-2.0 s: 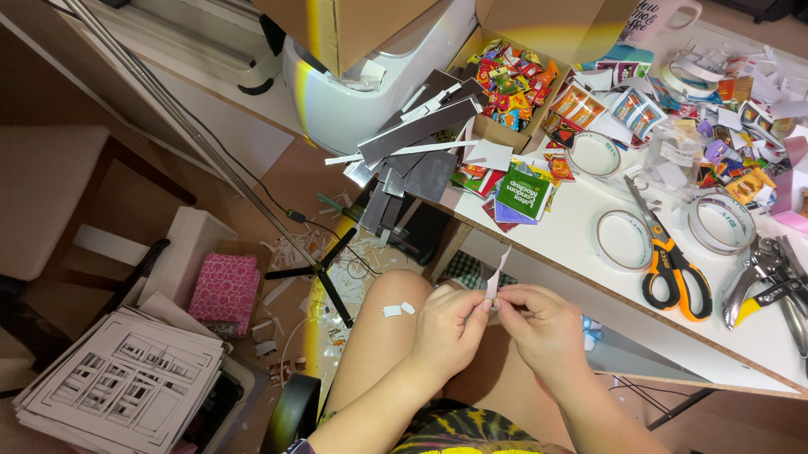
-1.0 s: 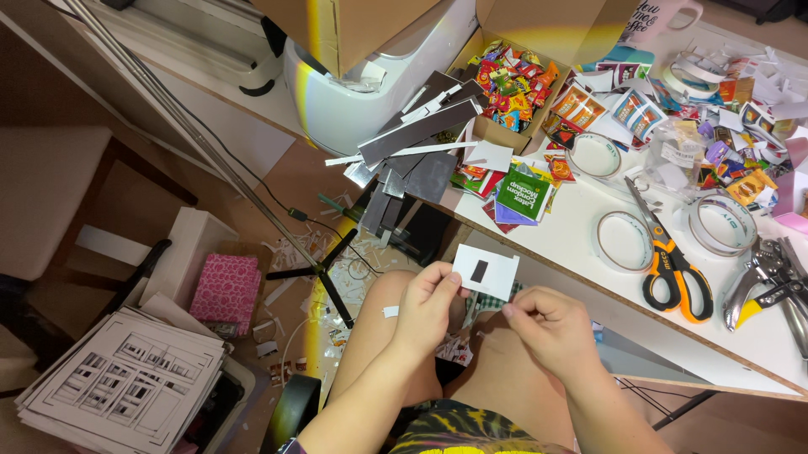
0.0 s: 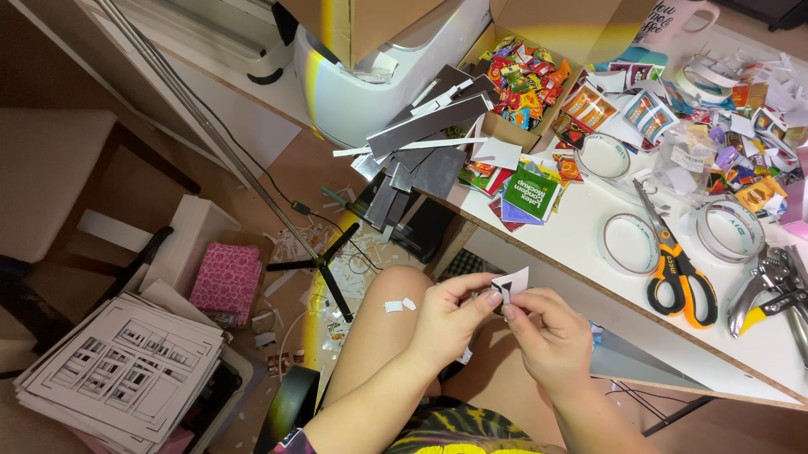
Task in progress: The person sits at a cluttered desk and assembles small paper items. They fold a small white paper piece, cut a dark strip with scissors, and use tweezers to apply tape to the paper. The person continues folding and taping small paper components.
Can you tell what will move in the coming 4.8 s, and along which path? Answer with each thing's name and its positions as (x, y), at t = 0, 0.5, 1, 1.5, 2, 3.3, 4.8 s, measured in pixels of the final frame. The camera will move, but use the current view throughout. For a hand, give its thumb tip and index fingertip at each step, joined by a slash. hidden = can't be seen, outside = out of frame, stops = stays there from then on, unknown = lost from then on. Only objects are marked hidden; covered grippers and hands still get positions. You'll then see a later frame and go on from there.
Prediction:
small paper cutout with white back and red-black print: (509, 288) (510, 293) (507, 291) (508, 277) (512, 273) (492, 273) (520, 320)
left hand: (498, 297)/(500, 279) (498, 293)/(502, 287) (498, 286)/(494, 297) (492, 287)/(492, 283) (493, 287)/(492, 282) (472, 282)/(472, 273) (503, 322)/(505, 293)
right hand: (508, 309)/(507, 302) (511, 306)/(514, 301) (501, 316)/(511, 297) (524, 301)/(541, 284) (522, 295)/(530, 287) (540, 305)/(533, 303) (548, 324)/(544, 307)

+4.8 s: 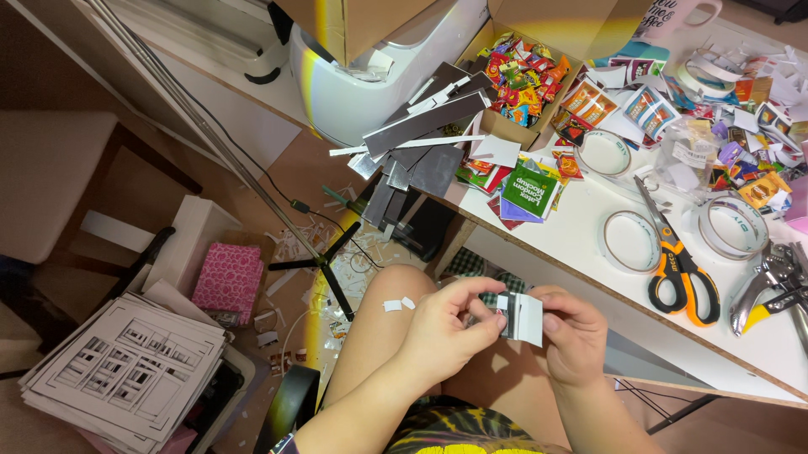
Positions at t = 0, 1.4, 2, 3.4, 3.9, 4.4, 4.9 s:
small paper cutout with white back and red-black print: (519, 318) (524, 324) (504, 307) (504, 298) (502, 300) (490, 289) (486, 284)
left hand: (501, 320)/(503, 290) (515, 331)/(518, 303) (492, 296)/(491, 297) (505, 306)/(502, 282) (507, 315)/(502, 285) (484, 286)/(499, 282) (480, 283)/(494, 277)
right hand: (547, 321)/(543, 304) (529, 307)/(547, 280) (506, 315)/(524, 275) (528, 298)/(519, 315) (539, 284)/(521, 307) (514, 300)/(509, 294) (493, 312)/(481, 304)

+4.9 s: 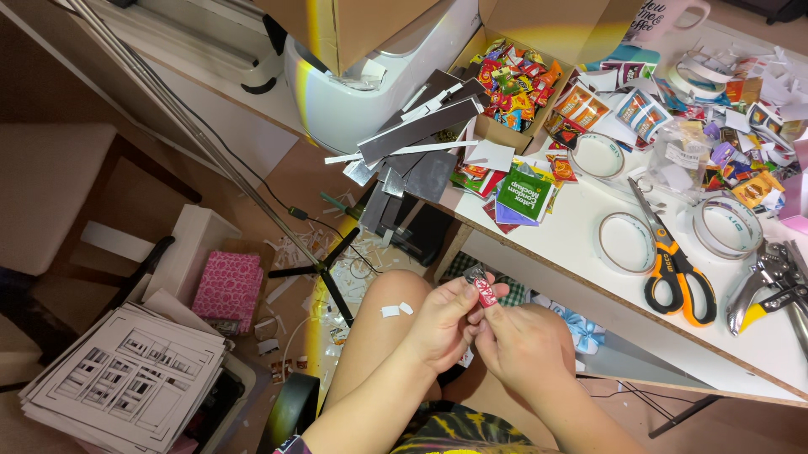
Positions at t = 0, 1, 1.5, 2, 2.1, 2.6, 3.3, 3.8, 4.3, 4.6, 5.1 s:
small paper cutout with white back and red-black print: (482, 289) (502, 305) (499, 311) (504, 320) (507, 319) (501, 311) (486, 298) stops
long metal tweezers: hidden hidden hidden hidden hidden hidden hidden hidden (619, 239) (576, 336) (543, 354)
left hand: (477, 288)/(490, 281) (488, 305)/(492, 293) (485, 306)/(487, 306) (493, 314)/(502, 315) (495, 313)/(497, 321) (508, 331)/(504, 301) (494, 313)/(491, 292) (491, 314)/(482, 288) (495, 314)/(481, 291) stops
right hand: (489, 316)/(478, 308) (499, 318)/(498, 326) (504, 325)/(512, 316) (514, 327)/(518, 304) (515, 325)/(518, 307) (511, 323)/(507, 313) (622, 201)/(619, 196) (618, 176)/(617, 173) (601, 242)/(619, 223) (537, 334)/(561, 321) (507, 335)/(522, 336)

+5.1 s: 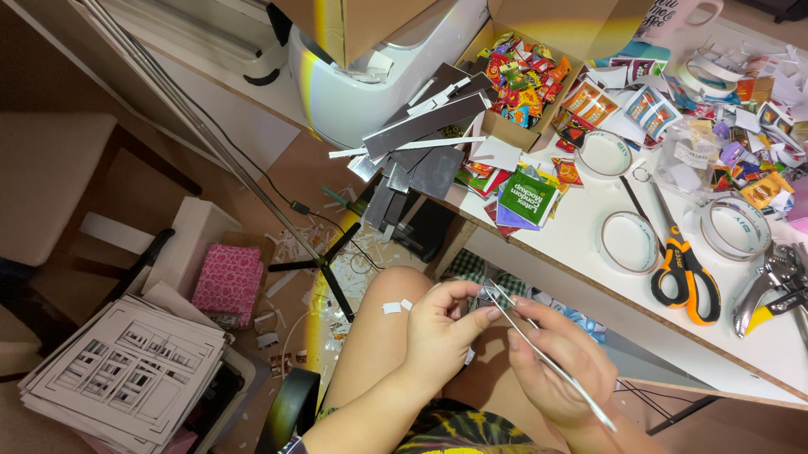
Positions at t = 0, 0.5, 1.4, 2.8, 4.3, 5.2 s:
long metal tweezers: (550, 357) (577, 358) (558, 363) (558, 370) (584, 361) (570, 381)
left hand: (495, 311)/(481, 292) (499, 309)/(484, 292) (503, 313)/(488, 295) (504, 314)/(491, 295) (514, 316)/(499, 295) (514, 313)/(503, 297)
right hand: (513, 337)/(529, 338) (538, 341)/(562, 339) (521, 339)/(536, 335) (520, 344)/(537, 337) (544, 338)/(563, 333) (534, 348)/(549, 346)

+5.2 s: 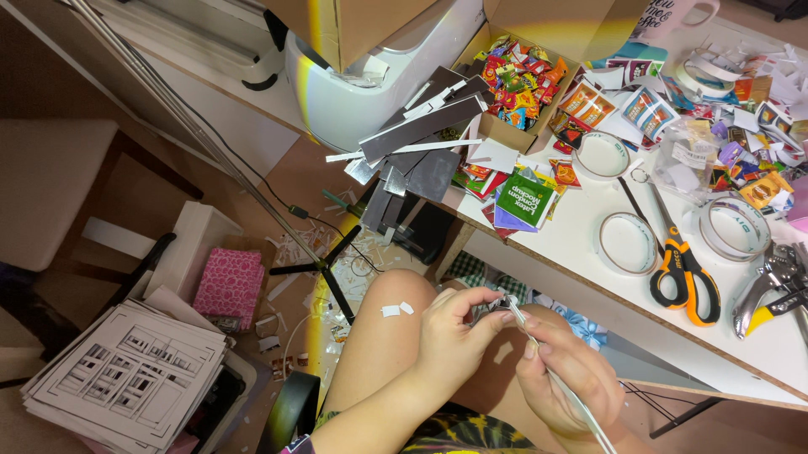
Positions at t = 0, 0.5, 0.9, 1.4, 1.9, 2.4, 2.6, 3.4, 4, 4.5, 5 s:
small paper cutout with white back and red-black print: (491, 306) (492, 308) (492, 309) (495, 305) (511, 321) (495, 312) (497, 314) (498, 313) (498, 319) (503, 320) (505, 355)
long metal tweezers: (564, 381) (596, 357) (580, 359) (585, 373) (637, 313) (609, 344) (605, 355) (601, 372) (608, 371) (618, 380) (628, 342)
left hand: (510, 314)/(499, 297) (511, 317)/(498, 299) (514, 319)/(496, 300) (513, 312)/(501, 295) (519, 336)/(514, 314) (514, 330)/(495, 307) (516, 331)/(496, 308) (514, 328)/(498, 308) (522, 334)/(501, 312) (518, 332)/(506, 312) (513, 372)/(513, 359)
right hand: (528, 348)/(543, 346) (550, 338)/(578, 327) (539, 337)/(555, 328) (547, 344)/(562, 343) (608, 312)/(640, 288) (561, 336)/(584, 323) (559, 342)/(583, 335) (555, 348)/(579, 347) (563, 349)/(590, 349) (565, 352)/(590, 356) (585, 351)/(618, 325)

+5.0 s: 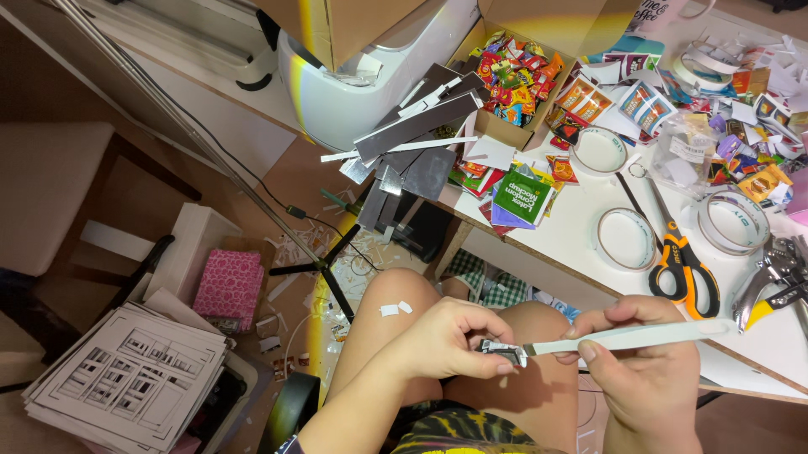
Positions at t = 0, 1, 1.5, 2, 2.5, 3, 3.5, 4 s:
small paper cutout with white back and red-black print: (504, 352) (495, 360) (492, 357) (494, 361) (489, 328) (493, 324) (499, 329) (483, 320)
long metal tweezers: (627, 337) (595, 343) (603, 348) (609, 347) (633, 362) (605, 382) (627, 388) (688, 354)
left hand: (512, 369)/(512, 355) (488, 369)/(498, 354) (486, 366)/(494, 348) (488, 369)/(495, 353) (504, 345)/(493, 321) (507, 342)/(487, 321) (508, 342)/(493, 320) (489, 334)/(477, 311)
right hand: (584, 347)/(617, 320) (570, 359)/(586, 337) (580, 366)/(597, 339) (578, 362)/(595, 341) (586, 360)/(629, 349) (559, 369)/(596, 361) (577, 366)/(618, 365) (641, 334)/(680, 340)

